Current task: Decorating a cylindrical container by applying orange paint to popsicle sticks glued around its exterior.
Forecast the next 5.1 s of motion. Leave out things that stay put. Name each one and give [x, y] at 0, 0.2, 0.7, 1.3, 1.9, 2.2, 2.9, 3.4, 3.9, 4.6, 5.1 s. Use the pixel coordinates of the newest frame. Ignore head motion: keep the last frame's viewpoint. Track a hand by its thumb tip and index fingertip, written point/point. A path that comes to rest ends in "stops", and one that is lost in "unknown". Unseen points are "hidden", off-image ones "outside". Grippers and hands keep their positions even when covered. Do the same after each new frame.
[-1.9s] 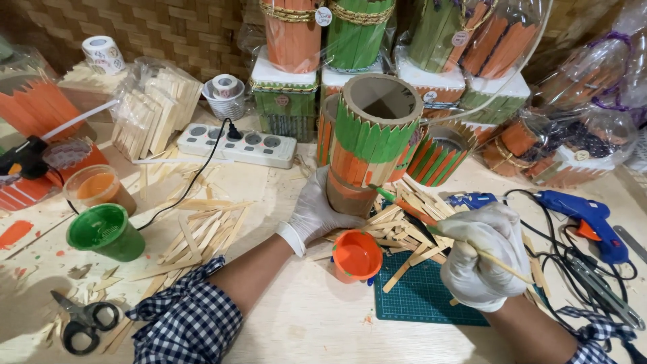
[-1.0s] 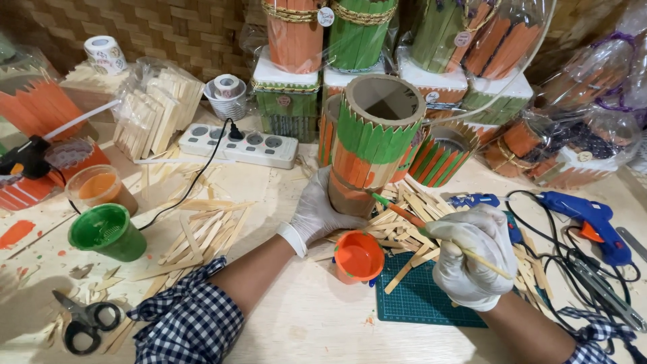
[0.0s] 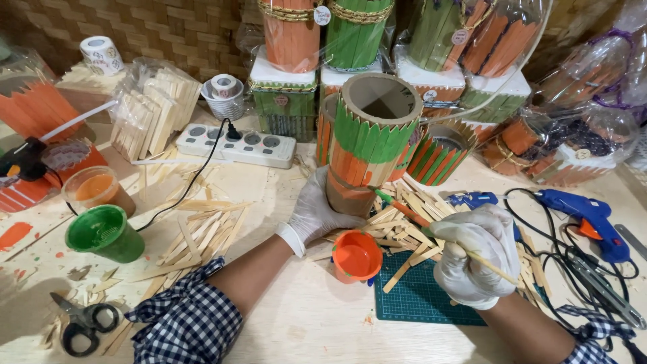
paintbrush: [445, 236] [440, 234] [441, 232] [445, 231] [449, 227] [453, 238] [452, 234] [454, 234] [483, 244] [445, 239] [395, 243]
right hand: [453, 242]/[444, 232] [448, 240]/[439, 230] [448, 242]/[441, 229] [455, 242]/[446, 225] [463, 245]/[450, 226] [468, 248]/[454, 234] [466, 247]/[448, 231] [467, 251]/[456, 232] [509, 258]/[487, 243] [456, 242]/[439, 236] [401, 240]/[399, 251]

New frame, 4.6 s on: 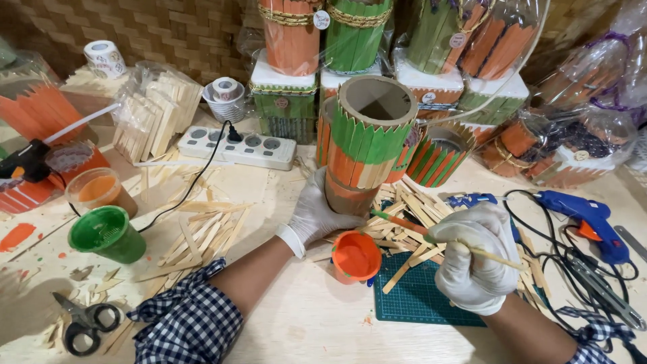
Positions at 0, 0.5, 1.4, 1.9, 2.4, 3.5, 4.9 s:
paintbrush: [445, 239] [396, 243] [449, 209] [445, 209] [439, 217] [436, 224] [449, 229]
left hand: [365, 218]/[341, 169] [364, 216]/[342, 169] [355, 203]/[343, 165] [362, 217]/[342, 167] stops
right hand: [455, 241]/[439, 236] [401, 239]/[400, 250] [466, 202]/[447, 206] [469, 215]/[487, 222] [456, 221]/[455, 214] [452, 227]/[443, 225] [464, 244]/[462, 234]

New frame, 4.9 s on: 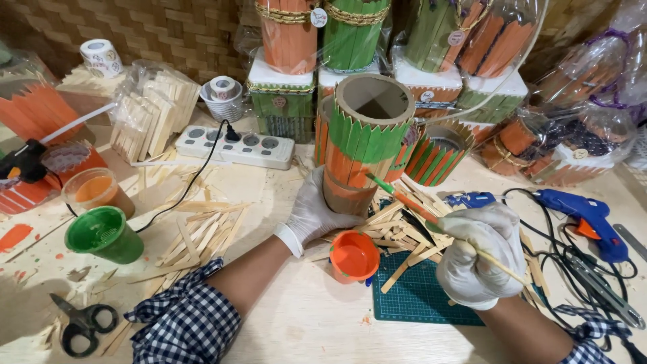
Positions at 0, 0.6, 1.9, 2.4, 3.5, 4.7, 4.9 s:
paintbrush: [447, 229] [440, 234] [444, 224] [449, 225] [447, 227] [420, 244] [403, 239]
right hand: [462, 243]/[460, 234] [451, 242]/[438, 232] [458, 234]/[450, 224] [464, 234]/[452, 224] [462, 243]/[454, 227] [436, 238]/[430, 236] [412, 231]/[404, 239]

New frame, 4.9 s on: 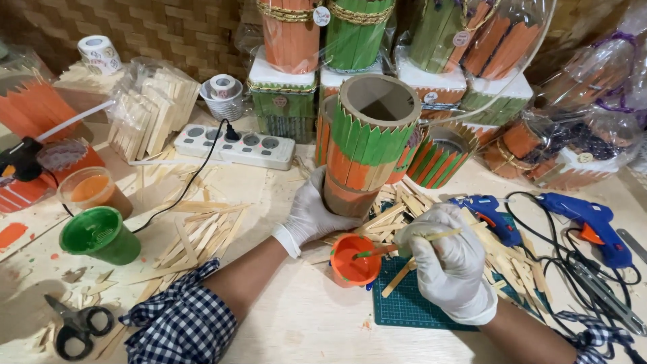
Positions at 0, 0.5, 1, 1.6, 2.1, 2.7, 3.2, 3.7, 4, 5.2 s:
paintbrush: [406, 245] [412, 237] [413, 243] [454, 215] [457, 203] [453, 216] [462, 229] [443, 222] [451, 227] [453, 229]
left hand: [361, 219]/[336, 167] [359, 216]/[344, 169] [363, 218]/[343, 168] [350, 201]/[344, 164] [353, 210]/[345, 166] [363, 218]/[342, 167] stops
right hand: [416, 237]/[408, 245] [424, 231]/[412, 236] [424, 234]/[414, 247] [473, 207]/[455, 217] [481, 191]/[461, 201] [470, 218]/[473, 218] [477, 235]/[494, 230] [454, 225]/[466, 222] [463, 229]/[473, 228] [464, 229]/[465, 226]

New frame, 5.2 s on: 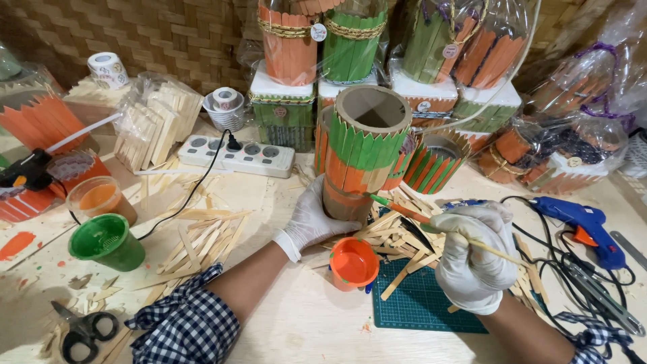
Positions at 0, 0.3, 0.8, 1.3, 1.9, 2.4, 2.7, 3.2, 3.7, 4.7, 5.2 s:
paintbrush: [446, 229] [443, 222] [443, 224] [445, 228] [450, 232] [451, 232] [447, 232] [482, 249] [421, 250] [406, 244] [425, 243]
right hand: [456, 229]/[456, 225] [455, 229]/[444, 221] [453, 233]/[444, 225] [455, 240]/[443, 226] [464, 243]/[452, 232] [466, 242]/[452, 231] [461, 242]/[446, 229] [507, 262]/[489, 253] [436, 244]/[421, 245] [413, 240]/[403, 243] [439, 239]/[427, 234]

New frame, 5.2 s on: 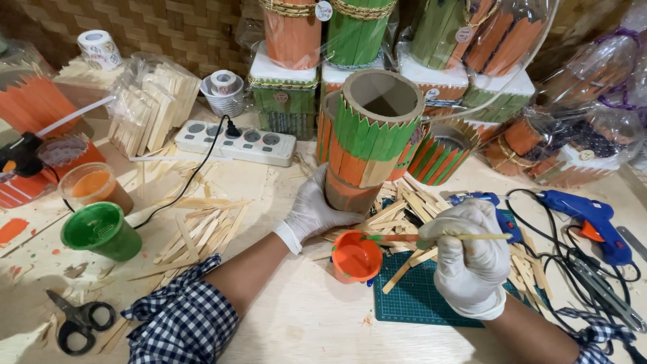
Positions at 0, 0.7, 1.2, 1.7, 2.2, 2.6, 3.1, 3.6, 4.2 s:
paintbrush: [433, 238] [449, 222] [443, 226] [445, 228] [447, 234] [450, 228] stops
right hand: [447, 234]/[435, 229] [465, 228]/[479, 227] [460, 231]/[456, 231] [460, 235]/[470, 243] [463, 242]/[467, 240] [464, 240]/[447, 225] [468, 245]/[468, 241] [458, 237]/[451, 225] [465, 240]/[451, 222]

